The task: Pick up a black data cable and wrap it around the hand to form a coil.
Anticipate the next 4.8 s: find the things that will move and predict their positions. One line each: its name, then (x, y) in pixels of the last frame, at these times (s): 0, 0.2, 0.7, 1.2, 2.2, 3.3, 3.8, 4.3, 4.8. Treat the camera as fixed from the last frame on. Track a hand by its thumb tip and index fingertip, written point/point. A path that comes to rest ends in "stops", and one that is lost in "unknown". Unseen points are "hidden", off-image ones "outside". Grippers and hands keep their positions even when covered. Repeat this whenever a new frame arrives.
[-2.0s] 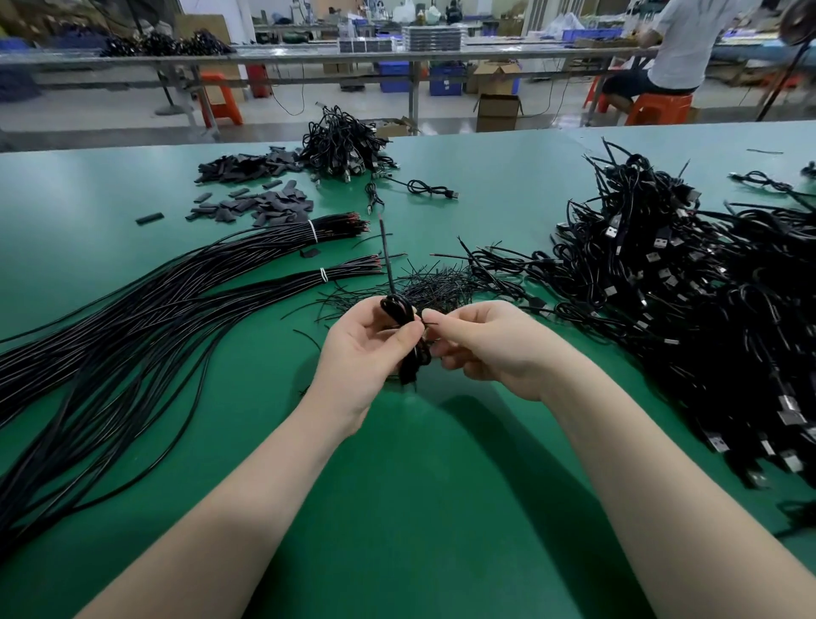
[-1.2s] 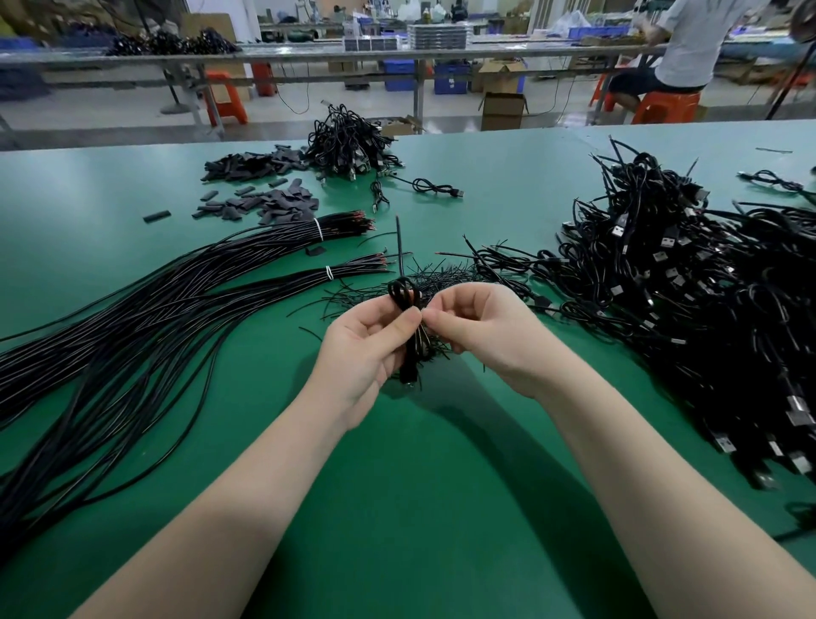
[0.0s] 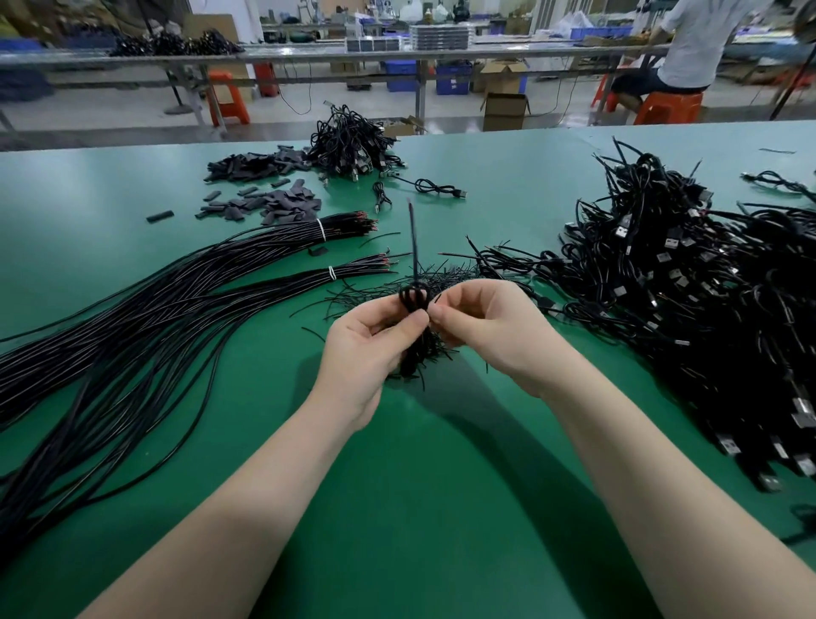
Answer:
left hand: (425, 319)/(427, 298) (418, 306)/(419, 312) (429, 325)/(436, 301) (411, 308)/(413, 307) (416, 289)/(435, 305) (430, 338)/(450, 311) (282, 288)/(288, 272) (190, 328)/(172, 333) (175, 296)/(151, 323)
right hand: (428, 308)/(431, 323) (430, 316)/(430, 308) (430, 315)/(435, 328) (431, 315)/(424, 314) (462, 314)/(446, 303) (784, 172)/(798, 203) (521, 316)/(535, 284) (495, 362)/(496, 353) (497, 364)/(495, 353)

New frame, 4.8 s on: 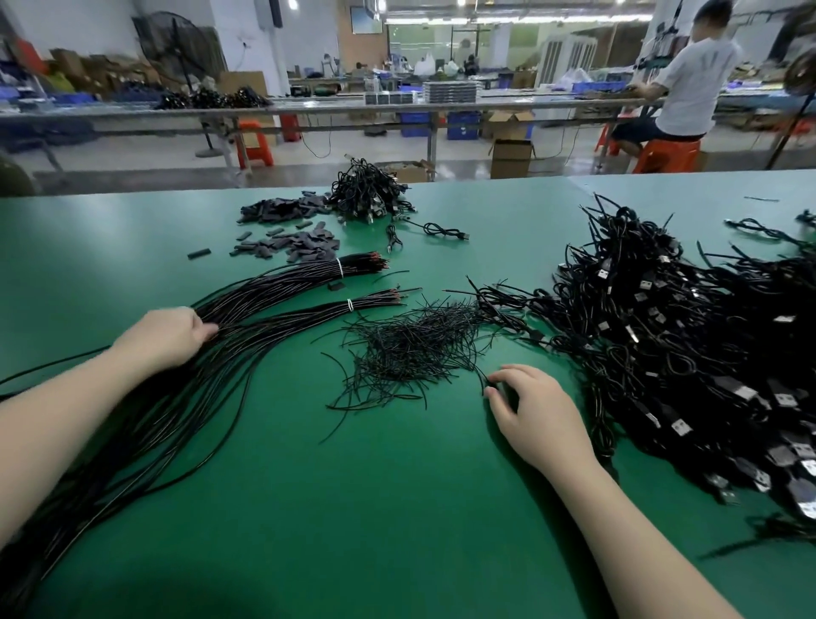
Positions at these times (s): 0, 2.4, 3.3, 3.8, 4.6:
black USB data cable: hidden (330, 397) (410, 274) (400, 293) (405, 306)
left hand: (215, 323)/(193, 346) (291, 206)/(305, 219) (367, 232)/(427, 248) (392, 245)/(449, 269) (408, 253)/(450, 290)
right hand: (491, 387)/(489, 377) (478, 500)/(491, 405) (421, 294)/(408, 315) (442, 278)/(415, 298) (442, 287)/(430, 313)

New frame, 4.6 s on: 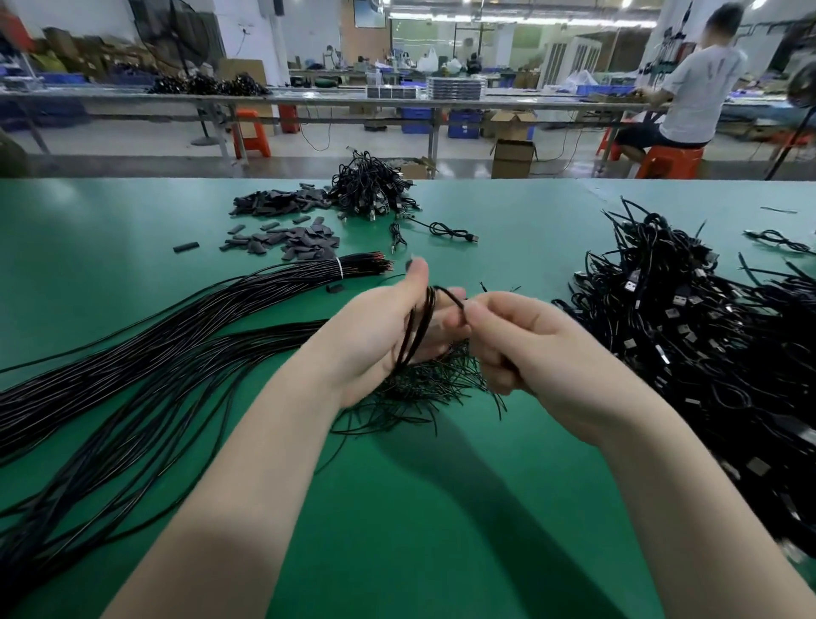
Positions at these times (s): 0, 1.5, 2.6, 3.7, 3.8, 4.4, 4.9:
black USB data cable: (420, 322) (457, 341) (465, 395) (395, 353) (393, 351) (407, 352) (407, 359)
left hand: (425, 260)/(471, 303) (411, 302)/(412, 246) (458, 409)/(432, 429) (394, 362)/(411, 389) (393, 359)/(403, 390) (410, 362)/(402, 401) (408, 360)/(405, 401)
right hand: (465, 302)/(451, 333) (451, 353)/(449, 380) (497, 375)/(494, 379) (490, 383)/(499, 396) (497, 366)/(503, 374) (505, 370)/(496, 367) (502, 357)/(499, 360)

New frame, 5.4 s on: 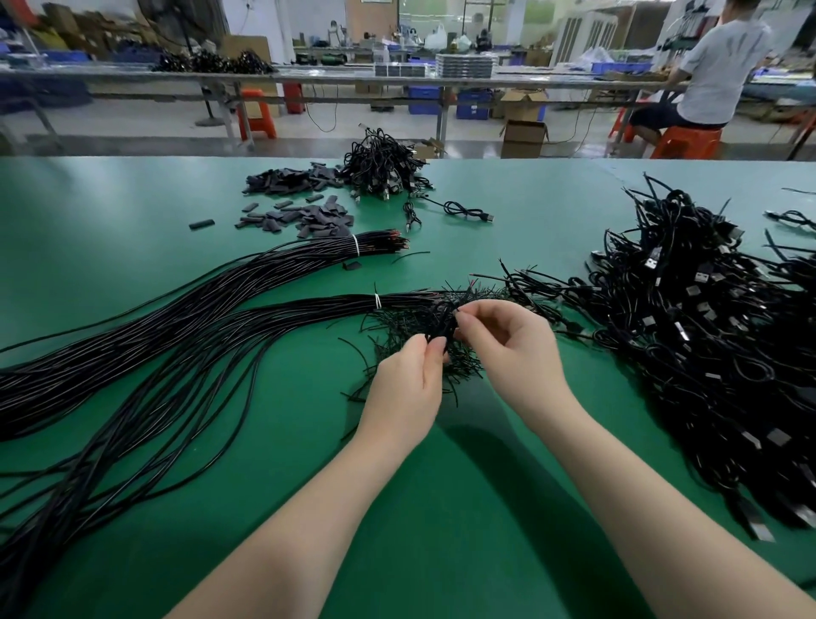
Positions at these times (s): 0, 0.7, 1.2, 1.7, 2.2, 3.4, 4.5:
black USB data cable: (437, 332) (444, 346) (464, 363) (521, 374) (445, 337) (441, 347) (447, 355)
black twist tie: (453, 319) (450, 344) (466, 361) (510, 376) (449, 341) (440, 346) (454, 350)
left hand: (437, 336)/(434, 374) (448, 345)/(436, 374) (466, 361)/(458, 365) (516, 378)/(503, 393) (433, 336)/(442, 332) (426, 326)/(435, 349) (447, 332)/(433, 375)
right hand: (458, 316)/(455, 319) (460, 340)/(452, 340) (461, 350)/(469, 345) (492, 374)/(517, 374) (454, 339)/(446, 353) (436, 349)/(430, 357) (453, 356)/(460, 363)

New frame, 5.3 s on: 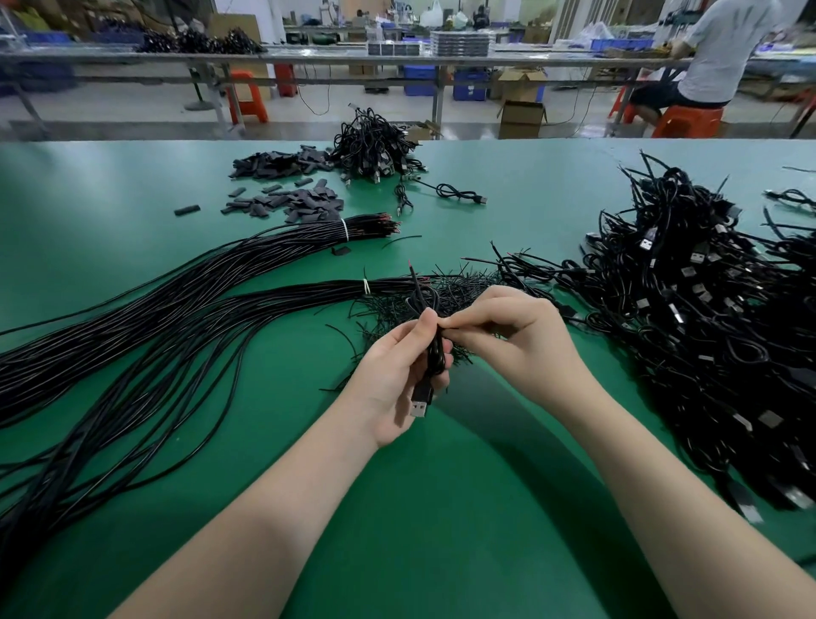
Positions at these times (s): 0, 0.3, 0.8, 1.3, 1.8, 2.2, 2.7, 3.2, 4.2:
black USB data cable: (432, 348) (438, 342) (434, 342) (437, 345) (425, 332) (435, 342) (423, 338) stops
left hand: (439, 315)/(445, 333) (436, 320)/(448, 328) (453, 329)/(457, 329) (452, 328)/(449, 333) (440, 312)/(440, 319) (450, 329)/(445, 327) (436, 307)/(438, 332) (448, 329)/(447, 324) (430, 317)/(450, 335)
right hand: (448, 332)/(441, 319) (452, 337)/(448, 315) (449, 326)/(452, 349) (445, 336)/(449, 346) (444, 304)/(442, 326) (444, 334)/(441, 346) (448, 321)/(443, 321) (436, 326)/(442, 343) (436, 332)/(433, 327)

